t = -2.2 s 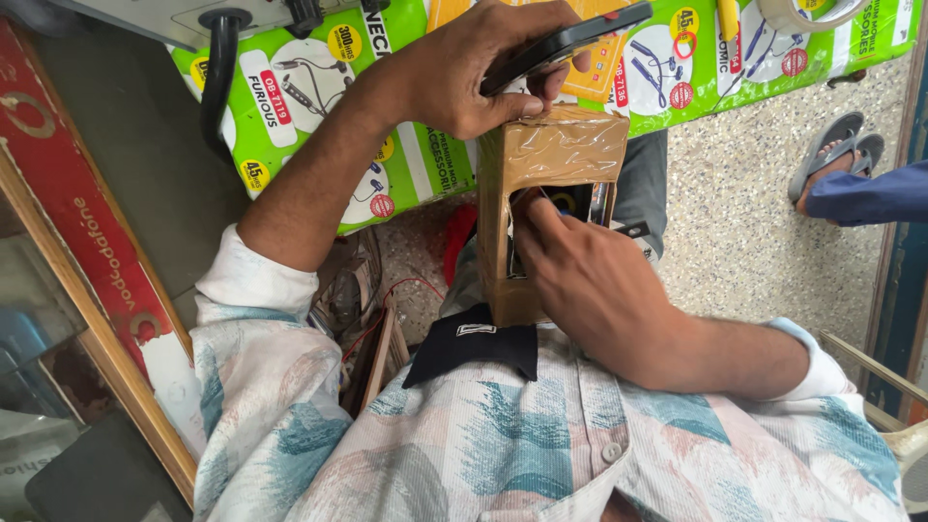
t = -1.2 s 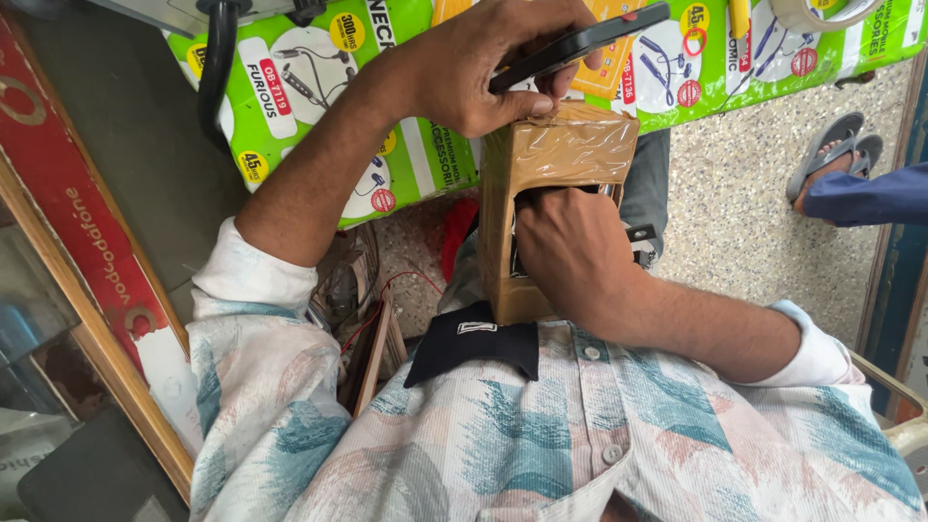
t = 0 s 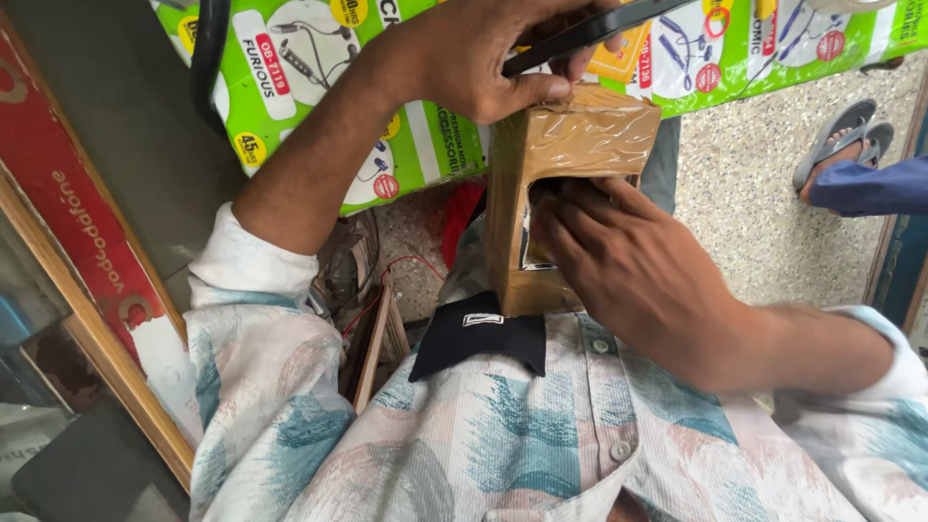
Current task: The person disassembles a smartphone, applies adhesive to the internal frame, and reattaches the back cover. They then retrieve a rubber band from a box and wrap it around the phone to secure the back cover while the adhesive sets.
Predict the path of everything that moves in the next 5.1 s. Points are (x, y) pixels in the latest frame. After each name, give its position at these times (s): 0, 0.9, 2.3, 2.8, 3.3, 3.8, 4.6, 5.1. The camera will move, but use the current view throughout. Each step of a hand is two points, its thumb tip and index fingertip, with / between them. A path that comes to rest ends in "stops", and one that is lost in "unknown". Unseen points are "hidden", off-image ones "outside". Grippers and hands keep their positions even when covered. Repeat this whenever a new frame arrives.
black smartphone: (594, 30) (610, 41) (618, 45) (620, 44) (618, 47) (604, 51) (581, 59) (564, 47)
left hand: (562, 95)/(604, 4) (576, 91)/(608, 27) (576, 92)/(610, 32) (576, 91)/(619, 26) (577, 100)/(610, 43) (565, 100)/(612, 47) (554, 105)/(599, 50) (538, 94)/(590, 42)
right hand: (582, 263)/(552, 205) (616, 281)/(559, 217) (569, 294)/(556, 248) (543, 237)/(574, 250) (554, 227)/(574, 236) (560, 232)/(574, 247) (545, 223)/(557, 229) (532, 213)/(543, 214)

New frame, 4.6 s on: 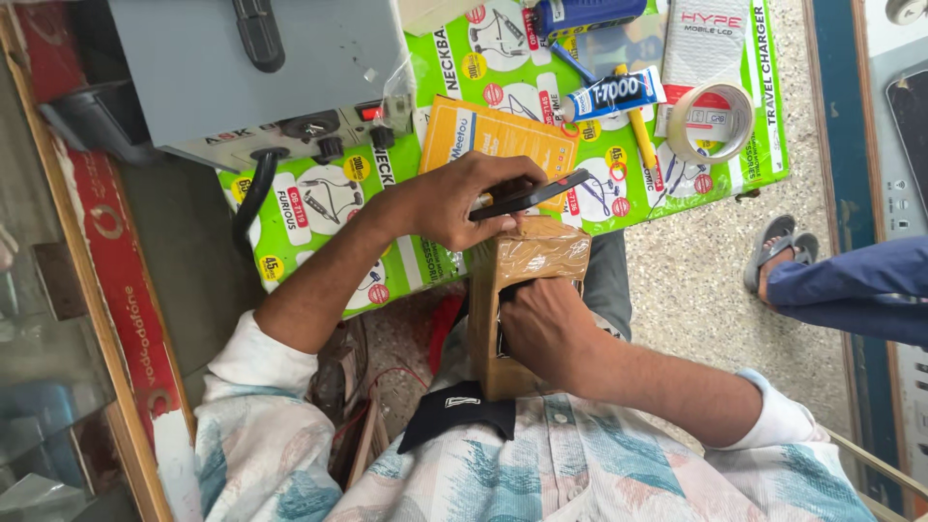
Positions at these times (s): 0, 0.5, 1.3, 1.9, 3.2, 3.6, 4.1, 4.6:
left hand: (514, 229)/(541, 190) (500, 221)/(534, 185) (484, 231)/(535, 194) (509, 232)/(536, 191) (497, 226)/(538, 187) (490, 226)/(530, 191) (493, 225)/(535, 191) (509, 223)/(535, 192)
right hand: (520, 325)/(531, 330) (508, 317)/(518, 317) (507, 307)/(502, 277) (511, 303)/(508, 287) (515, 316)/(513, 301) (613, 279)/(619, 261) (647, 178)/(650, 175) (550, 357)/(519, 300)

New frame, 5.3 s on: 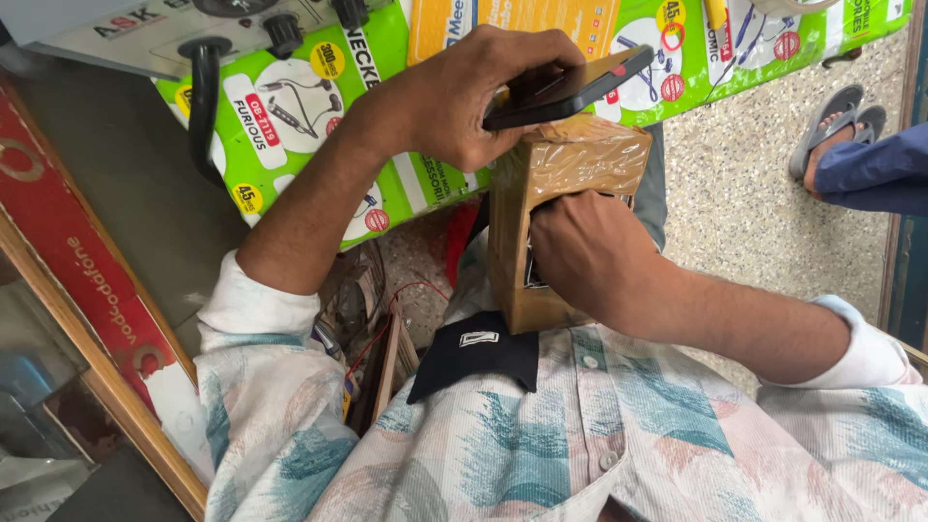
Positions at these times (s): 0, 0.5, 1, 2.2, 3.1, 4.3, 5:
left hand: (530, 140)/(568, 83) (528, 144)/(569, 91) (530, 142)/(570, 90) (534, 134)/(570, 82) (531, 124)/(561, 60) (538, 129)/(570, 71) (538, 126)/(573, 72)
right hand: (558, 243)/(565, 247) (560, 268)/(567, 267) (554, 266)/(566, 268) (576, 243)/(577, 244) (584, 246)/(568, 227) (589, 257)/(595, 234) (782, 42)/(787, 16)

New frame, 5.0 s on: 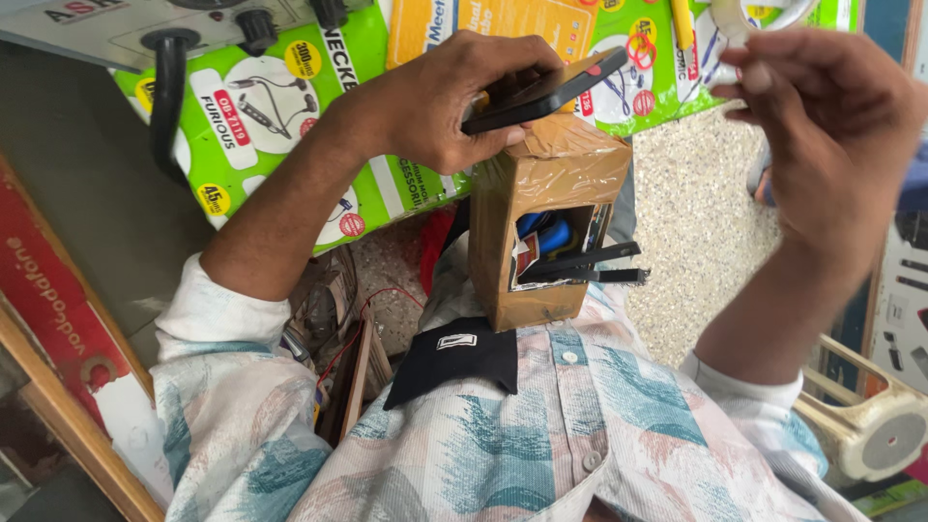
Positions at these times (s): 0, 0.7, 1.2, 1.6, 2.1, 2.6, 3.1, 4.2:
black smartphone: (545, 91) (515, 57) (445, 0) (474, 15) (505, 37) (497, 11) (509, 25) (578, 73)
brown taped cardboard box: (548, 218) (562, 213) outside hidden hidden hidden hidden hidden
red rubber band: hidden hidden hidden hidden hidden (523, 26) (567, 93) (650, 98)
left hand: (516, 136)/(552, 84) (504, 112)/(534, 54) (449, 4)/outside (482, 19)/outside (517, 13)/outside (532, 49)/(523, 13) (537, 61)/(534, 46) (546, 109)/outside
right hand: (748, 66)/(753, 42) (613, 275)/(571, 230) outside unknown

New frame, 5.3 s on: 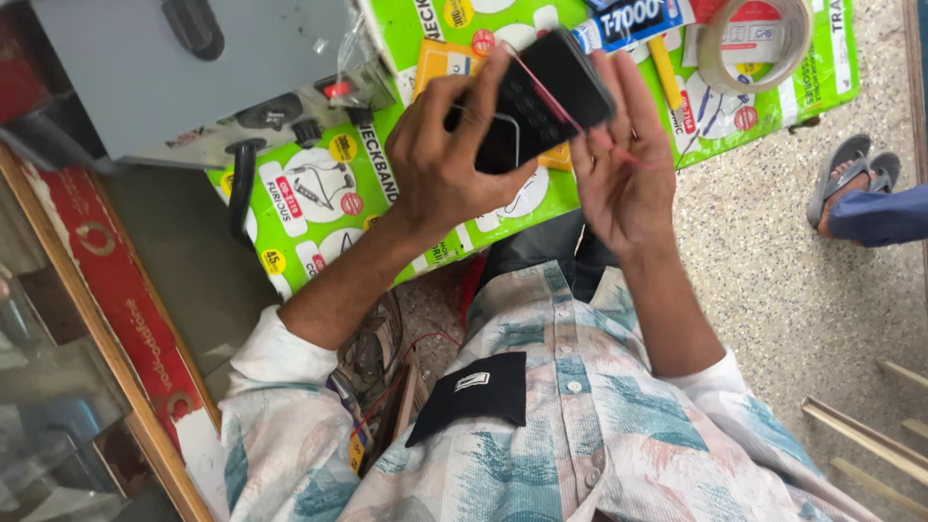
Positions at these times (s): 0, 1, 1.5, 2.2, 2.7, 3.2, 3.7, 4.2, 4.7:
black smartphone: (529, 104) (524, 156) (478, 106) (508, 114) (519, 122) (546, 190) (541, 129) (555, 196) (540, 115)
red rubber band: (548, 96) (574, 162) (495, 48) (513, 52) (528, 48) (592, 154) (567, 74) (587, 189) (566, 94)
red rubber band: hidden hidden hidden (588, 82) (673, 124) (612, 147) (627, 154) (534, 205) (529, 133)
left hand: (535, 140)/(503, 36) (492, 189)/(567, 113) (499, 136)/(503, 63) (488, 179)/(555, 109) (494, 175)/(578, 111) (532, 221)/(568, 209) (515, 191)/(571, 142) (518, 236)/(547, 211) (511, 172)/(516, 124)
right hand: (624, 121)/(629, 58) (607, 64)/(590, 123) (651, 98)/(659, 92) (594, 93)/(588, 100) (714, 131)/(681, 118) (571, 208)/(584, 156) (848, 206)/(762, 212) (563, 244)/(551, 180) (670, 96)/(684, 81)

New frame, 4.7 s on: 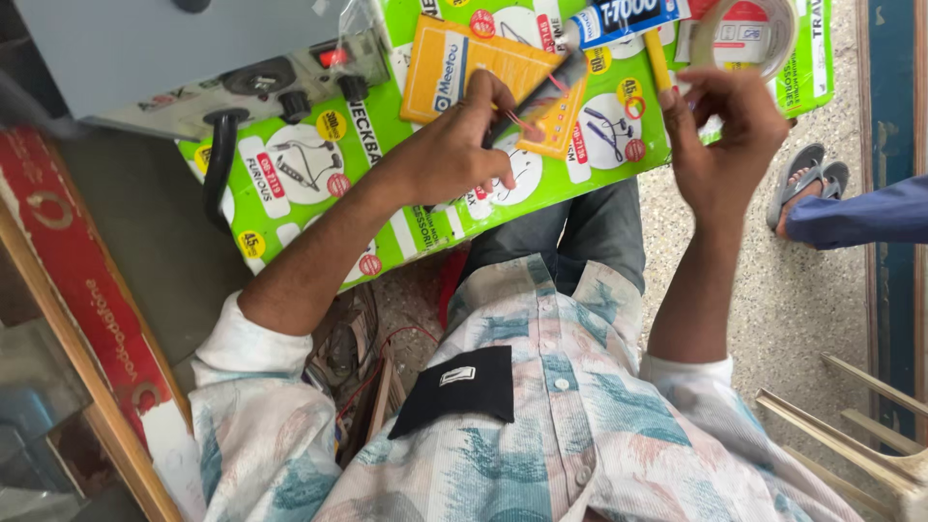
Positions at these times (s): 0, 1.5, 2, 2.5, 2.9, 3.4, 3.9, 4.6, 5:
black smartphone: (531, 104) (529, 150) (558, 181) (579, 126) (564, 176) (559, 194) (563, 140) (546, 107) (582, 152)
red rubber band: (558, 84) (555, 217) (537, 252) (511, 190) (508, 194) (503, 201) (499, 209) (510, 207) hidden
red rubber band: (519, 122) hidden hidden (538, 155) (537, 164) (535, 176) (533, 189) (529, 167) (538, 188)
red rubber band: (635, 106) (668, 150) (634, 113) (666, 100) (607, 155) (571, 187) (590, 115) (543, 98) (577, 165)
red rubber band: hidden hidden hidden hidden hidden hidden hidden (698, 132) (670, 122)
left hand: (501, 161)/(506, 113) (548, 164)/(579, 132) (553, 195)/(587, 204) (547, 156)/(573, 130) (555, 200)/(526, 222) (556, 223)/(530, 236) (548, 161)/(568, 182) (496, 122)/(573, 133) (568, 190)/(591, 175)
right hand: (660, 91)/(673, 77) (730, 118)/(661, 50) (621, 162)/(604, 119) (623, 117)/(645, 53) (581, 208)/(578, 86) (579, 229)/(548, 171) (669, 216)/(718, 22) (781, 134)/(745, 140) (640, 185)/(650, 37)

